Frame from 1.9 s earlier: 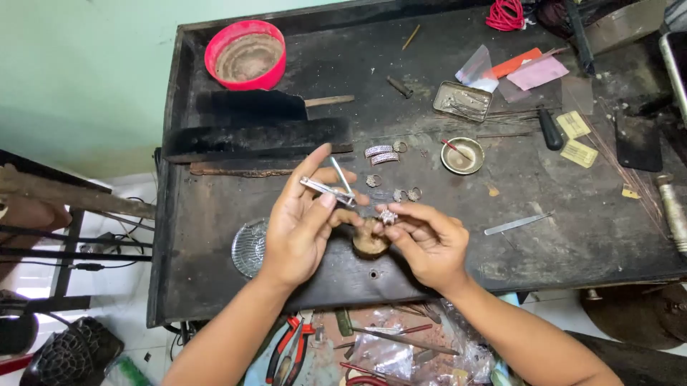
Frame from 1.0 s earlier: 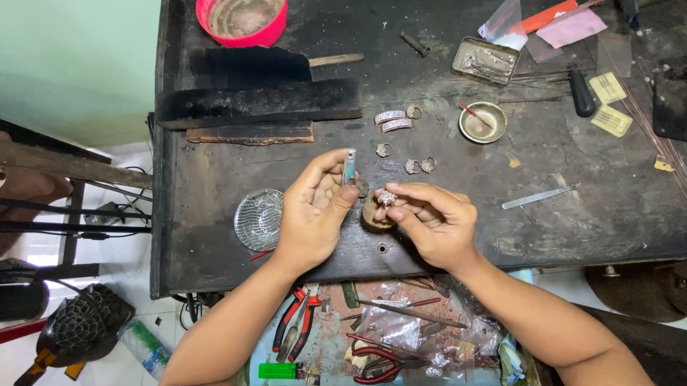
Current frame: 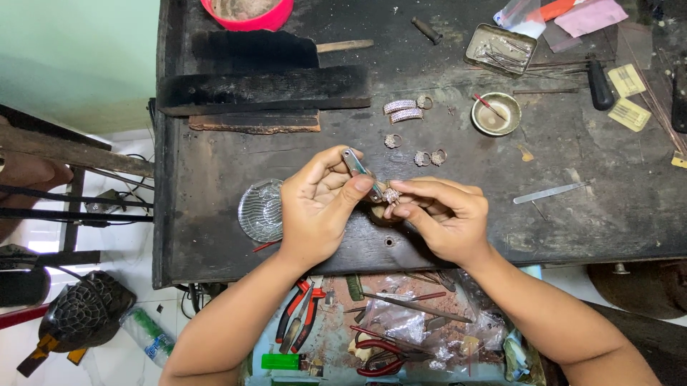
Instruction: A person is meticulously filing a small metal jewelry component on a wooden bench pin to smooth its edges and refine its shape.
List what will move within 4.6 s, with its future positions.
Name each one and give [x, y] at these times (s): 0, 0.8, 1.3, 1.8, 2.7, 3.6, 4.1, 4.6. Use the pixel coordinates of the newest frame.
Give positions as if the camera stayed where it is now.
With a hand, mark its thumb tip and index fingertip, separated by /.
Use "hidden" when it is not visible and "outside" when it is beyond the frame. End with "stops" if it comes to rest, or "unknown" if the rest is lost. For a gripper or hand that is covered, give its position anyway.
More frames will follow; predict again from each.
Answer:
left hand: [367, 177]/[358, 154] [368, 172]/[362, 160] [355, 161]/[352, 153] [364, 180]/[358, 162] [369, 180]/[361, 164] [363, 183]/[357, 169] [366, 186]/[358, 171] [370, 184]/[362, 169]
right hand: [396, 203]/[397, 186] [394, 206]/[394, 189] [393, 206]/[393, 189] [386, 213]/[395, 193] [385, 216]/[393, 196] [381, 218]/[391, 198] stops

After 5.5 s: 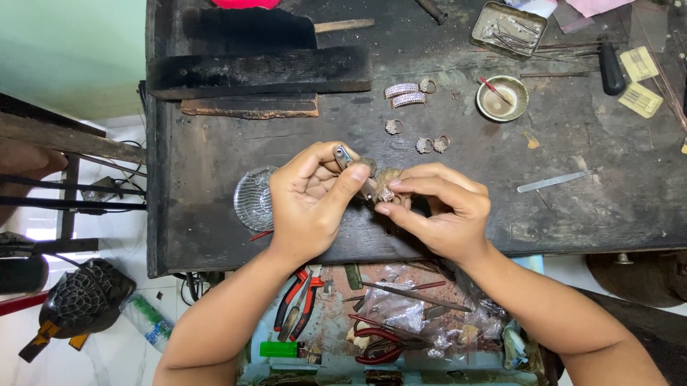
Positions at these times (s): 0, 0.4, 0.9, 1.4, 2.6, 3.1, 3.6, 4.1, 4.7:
left hand: [361, 165]/[358, 157] [372, 173]/[362, 159] [373, 173]/[364, 159] [363, 167]/[359, 160] [373, 179]/[362, 163] [373, 180]/[362, 164] [360, 171]/[356, 167] [360, 172]/[353, 161] [368, 175]/[359, 160]
right hand: [380, 200]/[393, 186] [381, 197]/[398, 186] [384, 195]/[397, 190] [381, 200]/[392, 181] [383, 196]/[401, 194] [386, 196]/[400, 199] [378, 208]/[392, 189] stops

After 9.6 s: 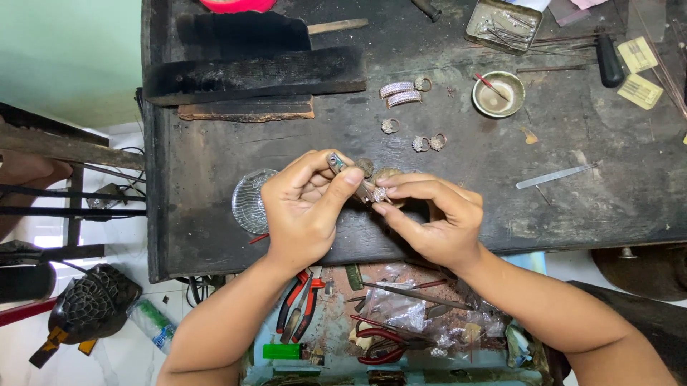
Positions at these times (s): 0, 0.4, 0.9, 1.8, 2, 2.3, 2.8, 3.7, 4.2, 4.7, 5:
left hand: [354, 169]/[351, 164] [353, 171]/[348, 161] [362, 175]/[354, 162] [359, 172]/[355, 168] [364, 176]/[355, 164] [364, 179]/[357, 166] [363, 176]/[356, 166] [354, 168]/[349, 162] [363, 176]/[355, 163] stops

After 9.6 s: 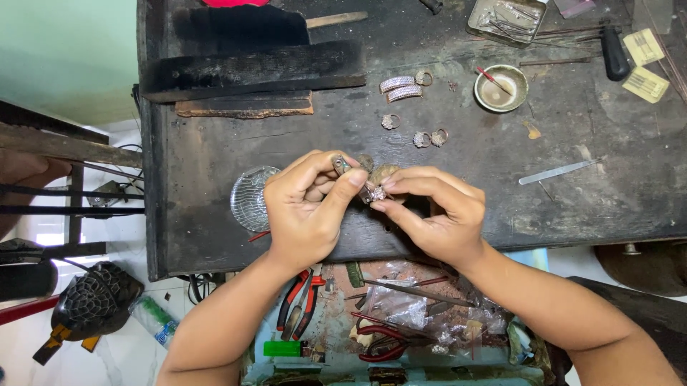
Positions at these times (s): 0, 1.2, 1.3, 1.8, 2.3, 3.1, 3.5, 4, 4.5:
right hand: [376, 196]/[386, 190] [377, 197]/[390, 192] [378, 198]/[391, 192] [372, 199]/[383, 193] [376, 203]/[392, 193] [374, 204]/[389, 195] [374, 208]/[388, 197] stops

